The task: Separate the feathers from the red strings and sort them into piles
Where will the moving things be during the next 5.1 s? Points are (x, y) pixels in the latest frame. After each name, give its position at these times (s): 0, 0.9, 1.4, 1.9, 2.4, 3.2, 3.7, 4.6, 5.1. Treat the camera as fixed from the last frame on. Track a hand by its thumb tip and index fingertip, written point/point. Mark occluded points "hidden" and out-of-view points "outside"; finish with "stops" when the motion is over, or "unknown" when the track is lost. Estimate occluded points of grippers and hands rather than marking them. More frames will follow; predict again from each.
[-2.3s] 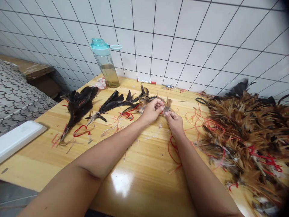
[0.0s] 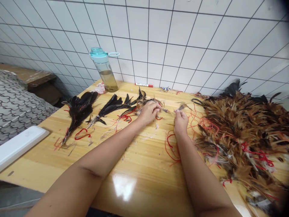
small bunch of brown feathers: (182, 108) (162, 107) (158, 109) (165, 108) (164, 108) (158, 109) (166, 108) (163, 108) (163, 107)
left hand: (158, 109)/(161, 109) (154, 113)/(151, 114) (156, 115)/(153, 115) (149, 111)/(148, 113) (148, 116)/(149, 118) (155, 113)/(153, 114) (152, 114)/(153, 115) (149, 112)/(152, 110) (150, 109)/(150, 110)
right hand: (177, 109)/(172, 111) (159, 114)/(158, 117) (156, 116)/(156, 120) (162, 113)/(161, 116) (161, 114)/(160, 117) (156, 116)/(156, 120) (162, 113)/(162, 116) stops

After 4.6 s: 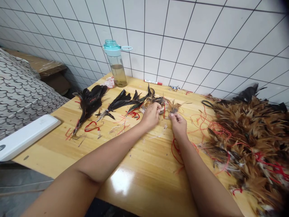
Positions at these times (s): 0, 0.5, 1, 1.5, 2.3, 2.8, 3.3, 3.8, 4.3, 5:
small bunch of brown feathers: (174, 108) (173, 108) (173, 108) (170, 109) (171, 107) (180, 108) (173, 108) (173, 108) (170, 109) (170, 109)
left hand: (158, 111)/(162, 110) (160, 108)/(159, 109) (156, 106)/(156, 105) (165, 114)/(161, 114) (165, 119)/(170, 111) (149, 103)/(152, 97) (160, 116)/(160, 116) (160, 111)/(160, 111) (164, 115)/(162, 113) (165, 115)/(163, 114)
right hand: (171, 114)/(169, 117) (170, 114)/(169, 117) (170, 114)/(169, 117) (167, 115)/(166, 118) (169, 114)/(168, 117) (176, 112)/(176, 114) (172, 113)/(170, 117) (171, 113)/(171, 118) (167, 115)/(167, 119) (166, 116)/(167, 120)

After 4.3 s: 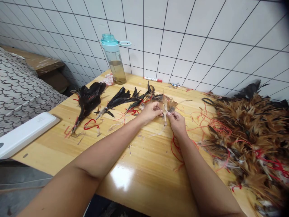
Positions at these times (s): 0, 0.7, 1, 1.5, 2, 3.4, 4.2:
small bunch of brown feathers: (171, 107) (170, 106) (172, 106) (175, 105) (175, 105) (170, 106) (179, 106)
brown feather: (164, 110) (165, 112) (166, 117) (166, 118) (167, 115) hidden hidden
left hand: (164, 112)/(162, 110) (165, 112)/(163, 111) (168, 113)/(164, 116) (167, 117)/(165, 117) (164, 120)/(164, 121) (167, 111)/(163, 111) (164, 116)/(160, 115)
right hand: (167, 112)/(168, 117) (166, 114)/(167, 118) (169, 112)/(169, 117) (171, 110)/(171, 114) (172, 111)/(171, 115) (166, 113)/(167, 117) (175, 110)/(172, 113)

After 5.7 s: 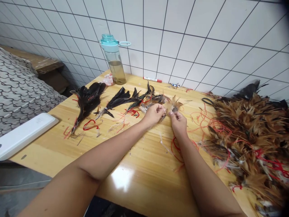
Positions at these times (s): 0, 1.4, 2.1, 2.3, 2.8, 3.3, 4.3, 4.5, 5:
small bunch of brown feathers: (175, 106) (175, 106) (175, 106) (174, 106) (170, 106) (170, 106) (171, 111) (170, 109) (164, 105)
left hand: (166, 110)/(165, 110) (164, 118)/(161, 117) (163, 110)/(164, 110) (165, 112)/(164, 113) (165, 113)/(164, 114) (165, 114)/(163, 114) (165, 116)/(165, 118) (165, 115)/(163, 117) (164, 112)/(162, 113)
right hand: (170, 112)/(169, 115) (171, 111)/(170, 114) (171, 111)/(170, 114) (170, 112)/(169, 115) (167, 113)/(166, 117) (167, 114)/(168, 119) (167, 117)/(166, 121) (166, 117)/(164, 120) (167, 114)/(164, 115)

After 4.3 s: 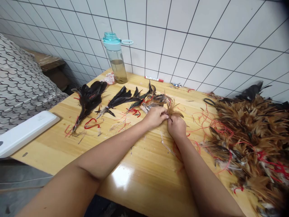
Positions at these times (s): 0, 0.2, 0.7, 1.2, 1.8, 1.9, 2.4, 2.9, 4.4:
small bunch of brown feathers: (173, 111) (172, 109) (166, 105) (165, 104) (166, 104) (166, 104) (167, 105) (167, 109) (166, 106)
left hand: (167, 116)/(166, 118) (166, 115)/(164, 117) (166, 112)/(164, 113) (167, 109)/(163, 111) (168, 110)/(164, 111) (168, 111)/(164, 111) (169, 114)/(166, 114) (166, 117)/(164, 117) (171, 117)/(167, 116)
right hand: (169, 117)/(167, 121) (167, 117)/(166, 120) (168, 114)/(166, 115) (166, 116)/(165, 115) (166, 116)/(164, 118) (167, 116)/(164, 118) (166, 117)/(164, 121) (164, 120)/(163, 124) (165, 117)/(165, 122)

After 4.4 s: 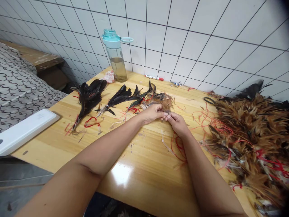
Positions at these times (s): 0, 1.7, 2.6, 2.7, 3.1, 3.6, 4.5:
small bunch of brown feathers: (167, 105) hidden (172, 105) (172, 105) (174, 104) (173, 104) (170, 105)
left hand: (171, 116)/(167, 115) (157, 110)/(158, 111) (168, 110)/(167, 109) (168, 110)/(167, 109) (162, 101)/(162, 100) (142, 108)/(145, 108) (161, 113)/(163, 115)

